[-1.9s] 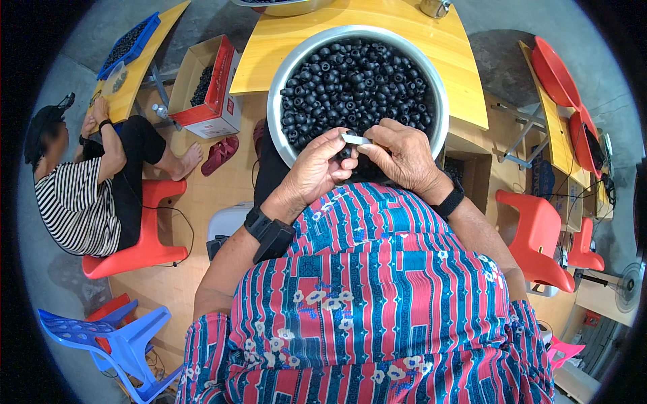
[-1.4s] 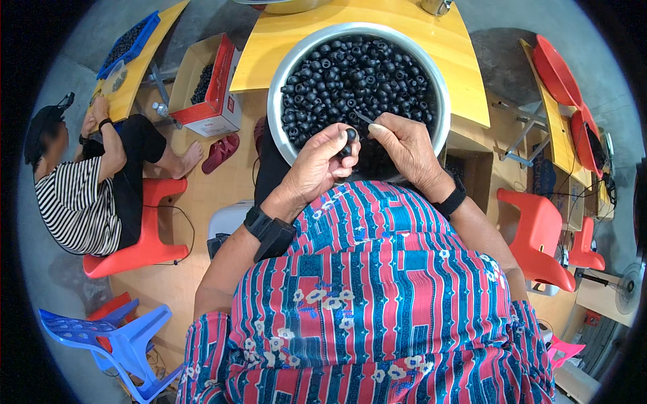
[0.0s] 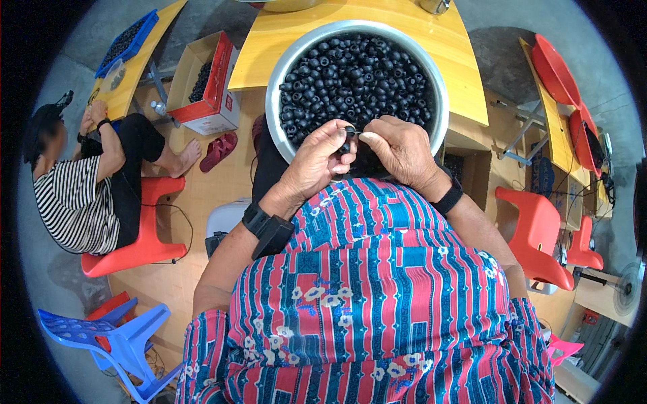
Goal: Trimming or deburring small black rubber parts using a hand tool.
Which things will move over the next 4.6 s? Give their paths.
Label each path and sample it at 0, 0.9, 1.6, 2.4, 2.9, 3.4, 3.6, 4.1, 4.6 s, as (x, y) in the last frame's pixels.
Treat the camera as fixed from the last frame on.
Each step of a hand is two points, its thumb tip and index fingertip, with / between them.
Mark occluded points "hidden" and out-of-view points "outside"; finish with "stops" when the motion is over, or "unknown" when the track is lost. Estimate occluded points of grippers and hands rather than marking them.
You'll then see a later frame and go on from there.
small yellow-handled knife: (364, 134) (377, 132) (365, 142) (372, 143) (369, 142) (375, 126) (374, 135) (369, 129) (366, 123)
right hand: (362, 142)/(373, 139) (360, 145)/(358, 124) (360, 142)/(358, 134) (366, 151)/(381, 142) (365, 151)/(380, 142) (371, 135)/(379, 129) (371, 142)/(376, 135) (368, 136)/(379, 134) (366, 127)/(375, 130)

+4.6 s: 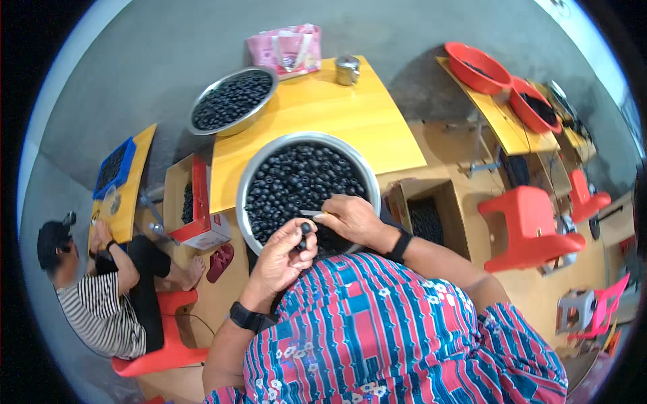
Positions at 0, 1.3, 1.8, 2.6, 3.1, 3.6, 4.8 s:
small yellow-handled knife: (318, 213) hidden (324, 204) (323, 204) (335, 213) (331, 220) (323, 227)
left hand: (297, 228)/(311, 229) (394, 164)/(401, 159) (305, 260)/(311, 246) (311, 240)/(310, 226) (317, 231)/(315, 216) (314, 230)/(323, 223) (305, 227)/(316, 224)
right hand: (319, 217)/(329, 216) (311, 218)/(310, 210) (327, 212)/(335, 212) (327, 213)/(333, 211) (327, 229)/(323, 213) (324, 233)/(317, 221) (321, 234)/(330, 227)

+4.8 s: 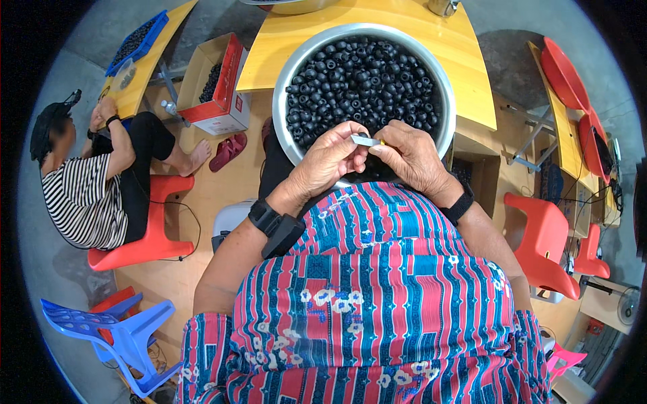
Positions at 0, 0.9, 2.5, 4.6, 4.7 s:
small yellow-handled knife: (375, 142) (376, 125) hidden (401, 137) (390, 152)
small black rubber part: (362, 136) (362, 141) (361, 135) (348, 126) (342, 135)
left hand: (355, 135)/(367, 136) (357, 136)/(368, 136) (355, 135)/(367, 134) (342, 124)/(355, 125) (339, 122)/(352, 124)
right hand: (372, 151)/(382, 146) (380, 133)/(388, 134) unknown

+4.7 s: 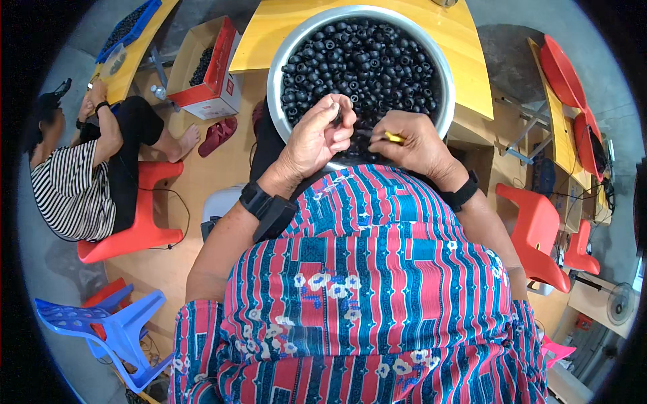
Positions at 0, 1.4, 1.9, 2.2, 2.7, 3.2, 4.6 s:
small yellow-handled knife: (386, 135) (368, 153) (403, 104) (386, 111) (382, 111) (373, 104) hidden
small black rubber part: (338, 117) hidden hidden hidden hidden (340, 133) (339, 131)
small black rubber part: hidden hidden (380, 116) (364, 123) (359, 116) (351, 117) (351, 112)
right hand: (378, 145)/(379, 137) (378, 155)/(372, 150) (383, 126)/(380, 115) (372, 130)/(369, 117) (363, 123)/(361, 109) (375, 112)/(375, 111) unknown

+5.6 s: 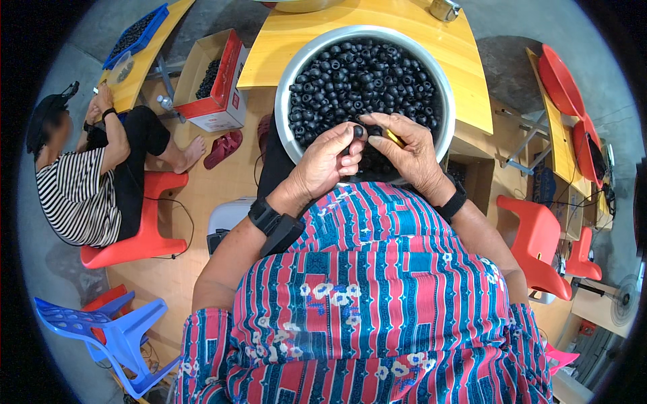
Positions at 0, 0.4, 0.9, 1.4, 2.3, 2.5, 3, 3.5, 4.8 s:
small yellow-handled knife: (387, 133) (374, 146) (372, 154) (397, 129) (398, 127) (401, 126) (389, 137) (391, 135) (373, 141)
small black rubber part: hidden hidden hidden hidden (353, 112) (367, 125) (374, 141) (371, 141) (360, 133)
left hand: (349, 126)/(362, 136) (347, 127)/(360, 128) (341, 123)/(353, 130) (338, 113)/(352, 115) (349, 117)/(348, 106) (366, 127)/(367, 122) (366, 136)/(377, 140) (364, 139)/(375, 139) (353, 130)/(362, 133)
right hand: (374, 137)/(371, 119) (376, 150)/(359, 124) (375, 156)/(360, 135) (384, 133)/(387, 125) (387, 131)/(390, 122) (386, 132)/(384, 116) (374, 148)/(370, 131) (372, 153)/(369, 134) (372, 149)/(379, 143)

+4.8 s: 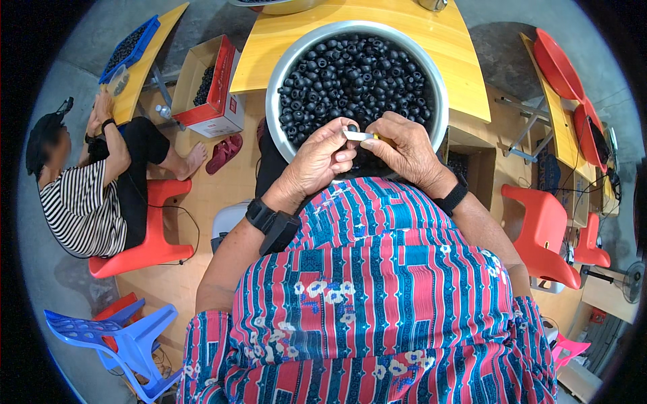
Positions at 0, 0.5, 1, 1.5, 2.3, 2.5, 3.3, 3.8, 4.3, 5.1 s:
small yellow-handled knife: (366, 136) (366, 136) (372, 121) (368, 137) (368, 137) (370, 118) (369, 136) (374, 116) (370, 136) (369, 136)
right hand: (365, 145)/(373, 138) (366, 144)/(373, 138) (375, 128)/(381, 127) (367, 146)/(375, 140) (367, 144)/(373, 139) (376, 126)/(380, 127) (369, 145)/(375, 138) (377, 125)/(382, 125) (371, 141)/(374, 138) (368, 143)/(374, 138)

